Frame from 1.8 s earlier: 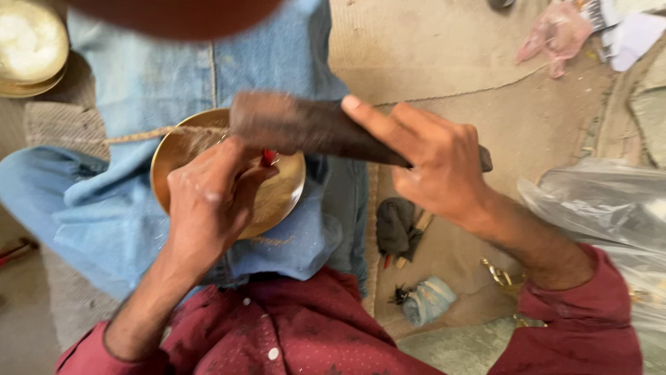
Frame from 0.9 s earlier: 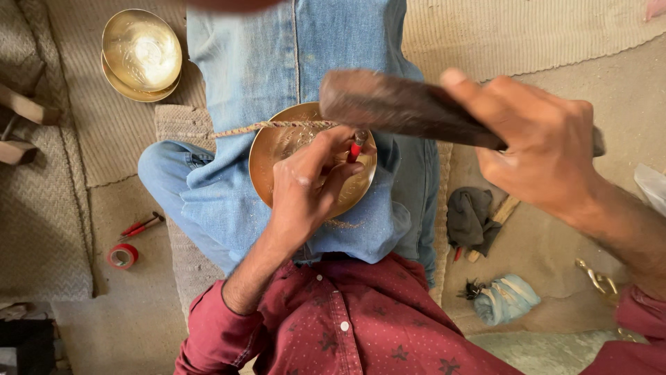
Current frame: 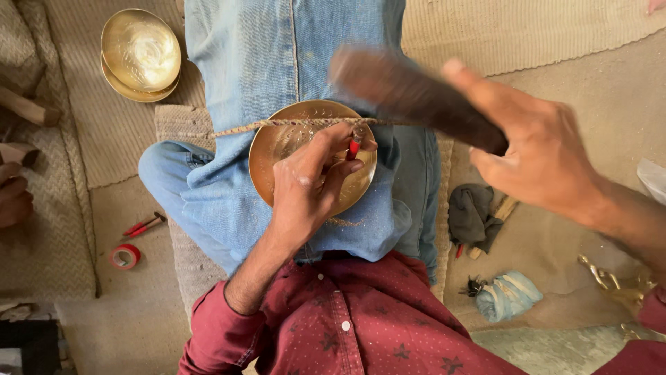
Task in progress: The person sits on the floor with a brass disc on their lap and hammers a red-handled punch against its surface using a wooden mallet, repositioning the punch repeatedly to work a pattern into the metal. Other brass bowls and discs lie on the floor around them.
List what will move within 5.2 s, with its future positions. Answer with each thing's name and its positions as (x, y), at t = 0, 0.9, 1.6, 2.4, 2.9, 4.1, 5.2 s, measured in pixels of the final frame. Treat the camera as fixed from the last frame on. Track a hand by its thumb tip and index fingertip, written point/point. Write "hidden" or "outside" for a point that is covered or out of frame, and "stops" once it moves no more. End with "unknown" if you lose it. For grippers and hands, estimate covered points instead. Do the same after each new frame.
dark wooden mallet: (437, 104) (427, 111) (434, 126) (448, 132) (452, 127) (510, 201) (507, 204)
red-handled metal punch: (353, 149) (346, 151) (352, 154) (354, 156) (305, 145) (380, 188) (383, 185)
left hand: (356, 161)/(352, 132) (351, 167)/(341, 132) (354, 168)/(350, 136) (353, 167)/(351, 134) (323, 152)/(301, 127) (364, 193)/(400, 174) (362, 186)/(405, 176)
right hand: (479, 142)/(453, 67) (485, 134)/(441, 86) (476, 155)/(452, 92) (485, 149)/(466, 83) (459, 160)/(482, 102) (446, 229)/(472, 218) (474, 227)/(498, 200)

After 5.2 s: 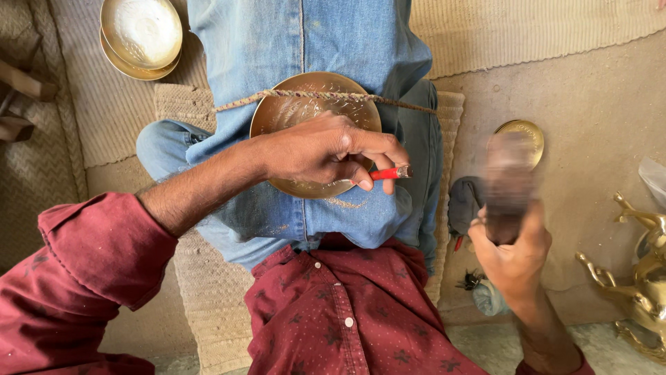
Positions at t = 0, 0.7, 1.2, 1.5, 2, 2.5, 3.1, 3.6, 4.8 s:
dark wooden mallet: (508, 198) (509, 192) (481, 193) (507, 185) (497, 187) (469, 187) (485, 184) (565, 182) (479, 173)
right hand: (473, 221)/(498, 194) (485, 213)/(510, 180) (486, 213)/(512, 172) (494, 206)/(542, 166) (492, 203)/(548, 174) (478, 208)/(511, 168) (483, 206)/(505, 169) (484, 206)/(531, 171) (479, 201)/(506, 157)

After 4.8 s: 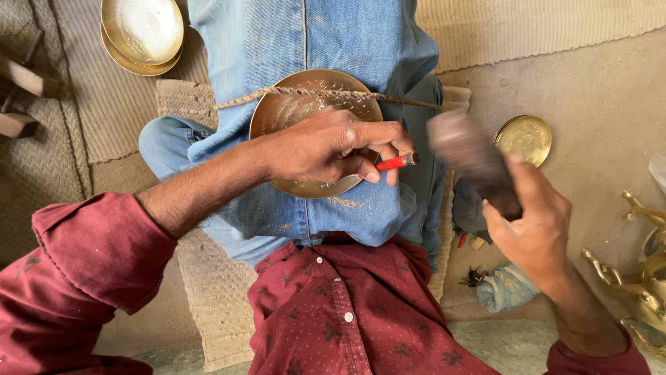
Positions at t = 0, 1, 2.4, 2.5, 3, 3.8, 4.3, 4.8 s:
dark wooden mallet: (484, 170) (526, 173) (535, 160) (478, 175) (527, 167) (476, 170) (477, 154) (580, 212)
left hand: (377, 174)/(408, 156) (383, 165)/(409, 152) (374, 173)/(406, 154) (380, 170)/(408, 156) (373, 157)/(410, 160) (380, 159)/(404, 150) (372, 166)/(394, 138) (372, 166)/(402, 146)
right hand: (484, 198)/(512, 153) (502, 197)/(534, 169) (493, 192)/(522, 156) (494, 200)/(526, 160) (505, 204)/(517, 162) (489, 200)/(502, 159) (420, 184)/(446, 169) (517, 206)/(636, 191)

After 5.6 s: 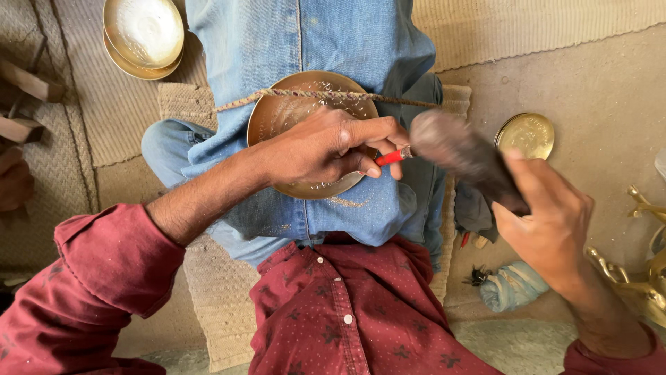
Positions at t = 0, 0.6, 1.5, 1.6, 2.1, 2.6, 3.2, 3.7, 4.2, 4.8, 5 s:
dark wooden mallet: (479, 167) (498, 159) (467, 142) (460, 136) (455, 95) (508, 60) (435, 106) (458, 67) (444, 112) (504, 150) (479, 116)
red-handled metal punch: (388, 158) (390, 159) (346, 138) (346, 138) (354, 144) (352, 141) (355, 142) (358, 143) (357, 143) (300, 143) (322, 139)
left hand: (380, 171)/(407, 146) (382, 170)/(403, 147) (357, 155)/(342, 113) (357, 156)/(340, 113) (359, 160)/(351, 119) (361, 158)/(345, 118) (362, 159)/(350, 118) (362, 158)/(352, 119) (362, 159)/(353, 119) (318, 152)/(288, 128) (331, 149)/(310, 116)
right hand: (493, 191)/(524, 147) (508, 187)/(531, 143) (476, 171)/(497, 122) (476, 163)/(490, 114) (477, 129)/(497, 68) (471, 129)/(491, 24) (468, 131)/(446, 48) (469, 137)/(453, 48) (472, 140)/(451, 55) (427, 153)/(469, 131) (423, 166)/(456, 143)

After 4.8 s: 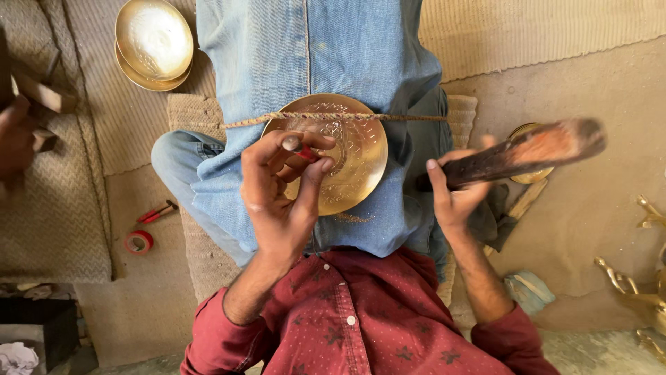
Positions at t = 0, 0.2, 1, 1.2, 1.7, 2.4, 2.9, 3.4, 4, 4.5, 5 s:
dark wooden mallet: (510, 158) (485, 124) (449, 102) (452, 100) (438, 114) (441, 133) (503, 81) (424, 119) (414, 93) (390, 90) (398, 78)
red-handled metal punch: (306, 153) (328, 149) (344, 145) (344, 145) (346, 144) (345, 149) (337, 146) (274, 152) (244, 137) (256, 123) (263, 115)
left hand: (324, 162)/(295, 139) (336, 158)/(316, 126) (343, 158)/(340, 132) (346, 159)/(341, 133) (347, 160)/(339, 133) (344, 159)/(344, 133) (341, 155)/(329, 125) (295, 158)/(262, 137) (249, 141)/(236, 119) (261, 133)/(251, 102) (265, 124)/(261, 97)
right hand: (433, 161)/(474, 140) (428, 173)/(461, 151) (467, 148)/(491, 89) (470, 152)/(475, 87) (470, 148)/(465, 87) (475, 146)/(447, 91) (474, 139)/(485, 61) (446, 149)/(449, 87) (390, 147)/(434, 86) (387, 142)/(427, 73) (390, 141)/(424, 74)

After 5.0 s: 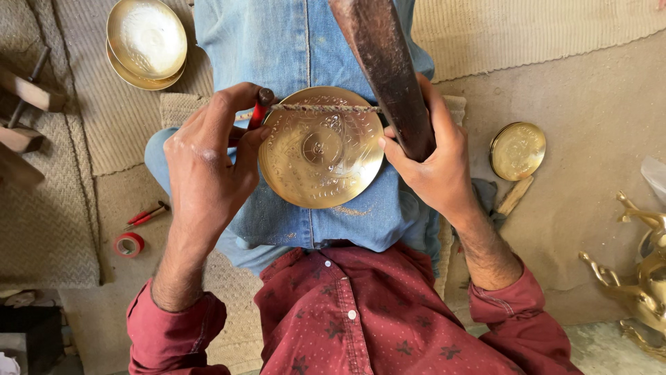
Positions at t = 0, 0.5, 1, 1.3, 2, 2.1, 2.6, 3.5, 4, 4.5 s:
dark wooden mallet: (390, 78) (377, 115) (389, 102) (472, 134) (469, 112) (468, 102) (479, 84) (378, 126) (383, 118) (394, 109)
red-handled metal punch: (257, 115) (263, 112) (271, 99) (275, 150) (317, 170) (313, 164) stops
left hand: (260, 124)/(255, 96) (258, 124)/(262, 93) (269, 114)/(269, 84) (296, 157)/(276, 127) (319, 183)/(310, 150) (317, 182)/(308, 148) stops
right hand: (382, 140)/(415, 75) (381, 169)/(416, 92) (381, 163)/(414, 94) (409, 161)/(431, 148) (434, 176)/(471, 133) (435, 171)/(481, 114) (432, 147)/(490, 60) (423, 155)/(401, 86) (432, 158)/(400, 92) (437, 164)/(401, 96)

